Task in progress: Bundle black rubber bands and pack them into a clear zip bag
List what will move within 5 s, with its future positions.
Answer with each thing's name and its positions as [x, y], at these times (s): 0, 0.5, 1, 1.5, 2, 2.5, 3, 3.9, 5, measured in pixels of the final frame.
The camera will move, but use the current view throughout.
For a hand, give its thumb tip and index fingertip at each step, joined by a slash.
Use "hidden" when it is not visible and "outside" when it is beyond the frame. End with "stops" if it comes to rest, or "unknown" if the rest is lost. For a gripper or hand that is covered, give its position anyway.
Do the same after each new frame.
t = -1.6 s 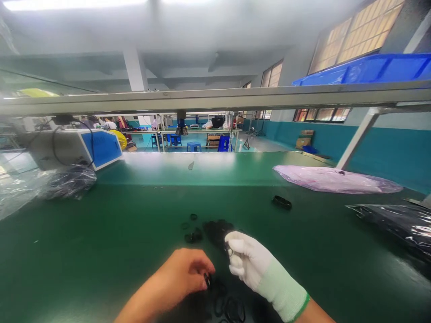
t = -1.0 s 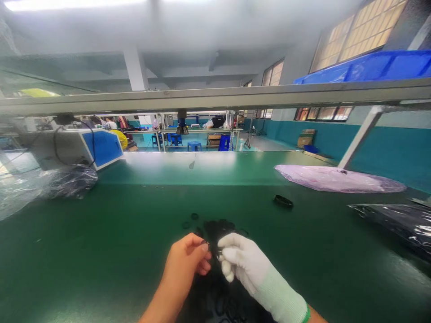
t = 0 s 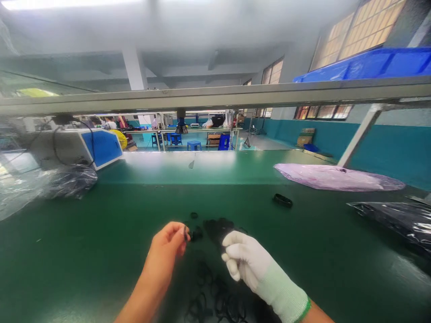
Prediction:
small black rubber band: [223, 250] [221, 254] [214, 250] [213, 253] [227, 245] hidden hidden hidden hidden
small black rubber band: [187, 234] [198, 233] hidden hidden hidden hidden hidden hidden hidden
small black rubber band: hidden hidden hidden hidden hidden hidden [193, 214] [218, 253] [223, 243]
left hand: [188, 229]/[189, 235] [198, 235]/[196, 242] [211, 254]/[212, 259] [208, 249]/[209, 254] [186, 229]/[183, 235] [195, 265]/[198, 274] [188, 216]/[190, 214] [198, 250]/[198, 251] unknown
right hand: [229, 252]/[226, 245] [228, 256]/[225, 249] [222, 257]/[216, 248] [223, 257]/[221, 258] [236, 249]/[238, 255] [234, 270]/[233, 275] [233, 257]/[231, 264] [223, 259]/[223, 259] [227, 240]/[222, 241]

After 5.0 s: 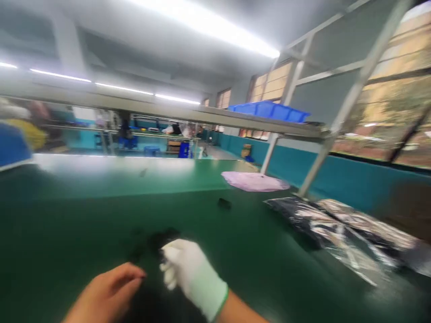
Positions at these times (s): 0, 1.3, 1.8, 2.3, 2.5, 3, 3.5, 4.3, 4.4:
pile of small black rubber bands: [164, 240] [164, 240] [164, 240] [164, 240] [164, 240] [164, 240] [168, 232] [161, 236] [156, 237]
small black rubber band: [162, 255] [162, 253] [156, 264] [155, 278] [186, 246] [184, 250] hidden hidden hidden
right hand: [166, 251]/[163, 253] [163, 249]/[165, 255] [157, 253]/[161, 262] [163, 276]/[162, 279] [187, 247]/[187, 250] [189, 261]/[186, 257] [180, 229]/[175, 226] [184, 235]/[179, 232] [177, 239]/[171, 238]

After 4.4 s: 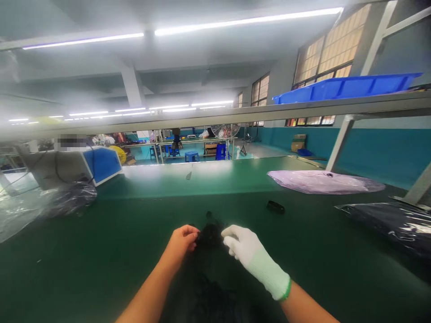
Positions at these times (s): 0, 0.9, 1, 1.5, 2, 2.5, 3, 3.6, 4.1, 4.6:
small black rubber band: hidden hidden [196, 241] [208, 254] [219, 252] [226, 241] hidden hidden hidden hidden
small black rubber band: hidden hidden hidden hidden hidden hidden [189, 242] [209, 254] [216, 254] [226, 254]
left hand: [198, 235]/[198, 234] [194, 260]/[200, 257] [192, 251]/[197, 246] [209, 253]/[208, 256] [211, 277]/[215, 273] [201, 245]/[204, 244] [187, 243]/[186, 246] [203, 247]/[202, 251] [206, 254]/[208, 260] [195, 258]/[195, 264]
right hand: [229, 241]/[223, 239] [242, 275]/[242, 278] [241, 271]/[243, 276] [215, 250]/[215, 252] [221, 253]/[222, 255] [230, 244]/[227, 250] [232, 263]/[240, 270] [216, 256]/[213, 255] [215, 254]/[217, 257] [232, 258]/[231, 259]

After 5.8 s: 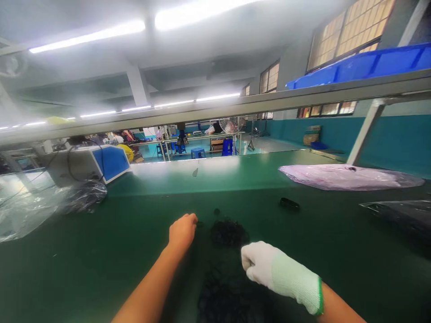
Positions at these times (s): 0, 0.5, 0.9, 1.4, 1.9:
small black rubber band: [198, 223] [224, 238] [228, 245] [233, 246] hidden
left hand: [195, 229]/[198, 227] [219, 238]/[218, 240] [226, 254]/[226, 257] [207, 249]/[207, 250] [211, 261]/[215, 262]
right hand: [261, 273]/[256, 271] [232, 244]/[229, 240] [228, 252]/[225, 249] [243, 251]/[243, 258] [238, 258]/[234, 262]

